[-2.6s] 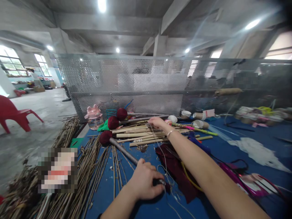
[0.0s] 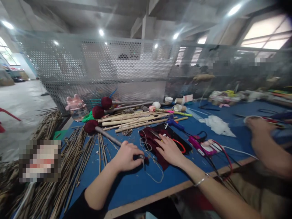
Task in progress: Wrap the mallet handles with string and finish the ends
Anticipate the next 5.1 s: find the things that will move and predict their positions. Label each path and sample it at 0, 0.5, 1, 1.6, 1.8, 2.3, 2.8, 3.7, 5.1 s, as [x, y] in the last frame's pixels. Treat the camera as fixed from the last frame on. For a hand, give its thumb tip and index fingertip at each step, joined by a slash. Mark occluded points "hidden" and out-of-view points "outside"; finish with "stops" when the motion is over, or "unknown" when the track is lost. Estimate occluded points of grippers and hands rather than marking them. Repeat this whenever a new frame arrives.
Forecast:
length of grey string: [151, 170] [152, 167] [145, 149] [150, 150] [151, 153] [146, 148] [147, 143] [148, 142] [146, 140]
maroon cloth: [155, 146] [159, 144] [156, 139] stops
left hand: [143, 160]/[144, 158] [142, 155]/[143, 152] [138, 149]/[135, 145] [140, 152]/[137, 146] [140, 149]/[140, 142] [139, 146]/[139, 142] [143, 152]/[141, 145] [144, 153]/[143, 147] [144, 155]/[141, 149]
right hand: [159, 147]/[156, 139] [155, 134]/[154, 123] [144, 165]/[145, 165] [140, 137]/[142, 142] [137, 140]/[139, 143] [143, 158]/[138, 162] [146, 143]/[145, 147] [148, 145]/[148, 149] [145, 147]/[146, 148]

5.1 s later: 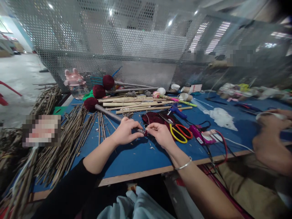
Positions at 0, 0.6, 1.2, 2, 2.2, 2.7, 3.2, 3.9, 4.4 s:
mallet with maroon head and grey-wrapped handle: [114, 116] [114, 117] [114, 117] [114, 117] [115, 117] [115, 117] [116, 117] [117, 118] [123, 128]
length of grey string: [147, 123] [148, 125] [149, 127] [148, 124] [148, 124] [148, 125] [149, 124] [149, 126] [152, 134]
left hand: [144, 136]/[142, 131] [143, 133]/[143, 129] [144, 133]/[142, 128] [144, 136]/[141, 131] [144, 135]/[144, 130] [144, 134]/[145, 130] [146, 135]/[147, 129] [144, 134]/[146, 130] [146, 147]/[145, 139]
right hand: [145, 130]/[146, 131] [144, 134]/[142, 138] [142, 136]/[142, 141] [146, 127]/[144, 129] [145, 129]/[144, 130] [147, 136]/[144, 140] [145, 131]/[144, 134] [147, 131]/[148, 133] [150, 141]/[151, 147]

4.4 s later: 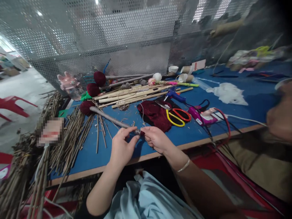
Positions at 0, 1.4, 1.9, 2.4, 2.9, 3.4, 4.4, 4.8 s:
mallet with maroon head and grey-wrapped handle: [113, 120] [114, 121] [114, 111] [133, 105] [118, 118] [112, 124] [123, 110] [119, 111]
length of grey string: [143, 122] [144, 123] [143, 119] [146, 127] [144, 126] [143, 125] [153, 123] [145, 129]
small bunch of thin brown twigs: [101, 130] [101, 130] [101, 130] [99, 117] [77, 118] [72, 136] hidden hidden
left hand: [138, 135]/[136, 128] [133, 138]/[117, 124] [125, 126]/[109, 115] [122, 114]/[120, 111] [91, 123]/[92, 121] [160, 160]/[156, 143] [155, 118]/[161, 114] [147, 124]/[150, 122]
right hand: [140, 128]/[144, 134] [132, 134]/[135, 145] [141, 133]/[138, 138] [158, 139]/[153, 140] [143, 144]/[139, 147] [154, 145]/[158, 156] [155, 126]/[150, 127] [146, 131]/[142, 135]

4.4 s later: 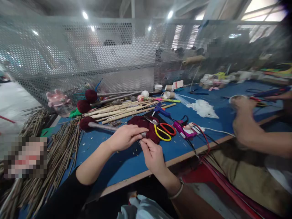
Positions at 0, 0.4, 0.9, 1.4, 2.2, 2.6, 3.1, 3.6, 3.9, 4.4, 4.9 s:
mallet with maroon head and grey-wrapped handle: [112, 129] [108, 130] [105, 133] [105, 136] [105, 140] stops
length of grey string: [141, 139] [134, 146] [133, 135] [138, 141] [144, 164] stops
blue hot glue gun: [161, 111] [161, 111] [161, 111] [161, 111] [158, 111] [159, 108] [155, 152] [153, 152] [153, 152] [167, 141] [160, 108]
left hand: [142, 136]/[148, 131] [136, 142]/[139, 139] [131, 149]/[134, 140] [133, 153]/[134, 149] [126, 162]/[127, 148] stops
right hand: [143, 143]/[138, 144] [135, 149]/[132, 152] [136, 138]/[133, 139] [142, 137]/[141, 139] [158, 113]/[157, 107] [158, 112]/[162, 107] [159, 156]/[156, 159] [156, 158]/[157, 163] [156, 157]/[157, 163] [170, 148]/[166, 151] [167, 112]/[160, 100]

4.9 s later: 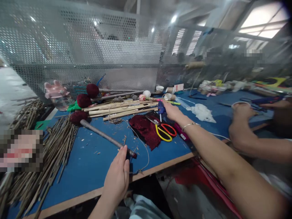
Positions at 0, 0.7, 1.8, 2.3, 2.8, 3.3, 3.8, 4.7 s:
mallet with maroon head and grey-wrapped handle: [105, 136] [103, 135] [106, 136] [108, 127] [107, 127] stops
length of grey string: [147, 153] [147, 153] [140, 143] [138, 144] [139, 145] [137, 147] [136, 137] [144, 142]
left hand: [126, 162]/[126, 147] [127, 159]/[128, 146] [128, 152]/[130, 151] [135, 141]/[138, 136] [133, 137]/[135, 134] stops
right hand: [168, 113]/[162, 101] [130, 186]/[134, 159] [141, 142]/[135, 138] [138, 147]/[133, 148] [135, 156]/[131, 146] [135, 159]/[131, 159] [134, 150]/[134, 154] [133, 149]/[131, 153]

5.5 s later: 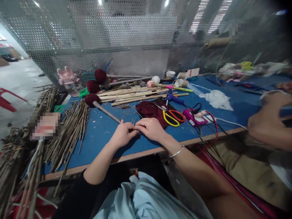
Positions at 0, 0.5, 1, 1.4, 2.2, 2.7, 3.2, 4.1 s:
length of grey string: [139, 116] [150, 128] [150, 128] [147, 126] [139, 122] [141, 116] [134, 123] [142, 124]
scissors with yellow and red handles: [171, 116] [168, 114] [171, 133] [177, 164] [159, 133] [168, 118] [171, 118] [171, 118]
left hand: [139, 130]/[138, 135] [138, 128]/[137, 134] [135, 126]/[135, 131] [134, 122]/[134, 128] [131, 124]/[136, 127] [132, 122]/[132, 129] [134, 121]/[135, 128] [132, 128]/[137, 126]
right hand: [136, 126]/[136, 128] [167, 115]/[169, 111] unknown

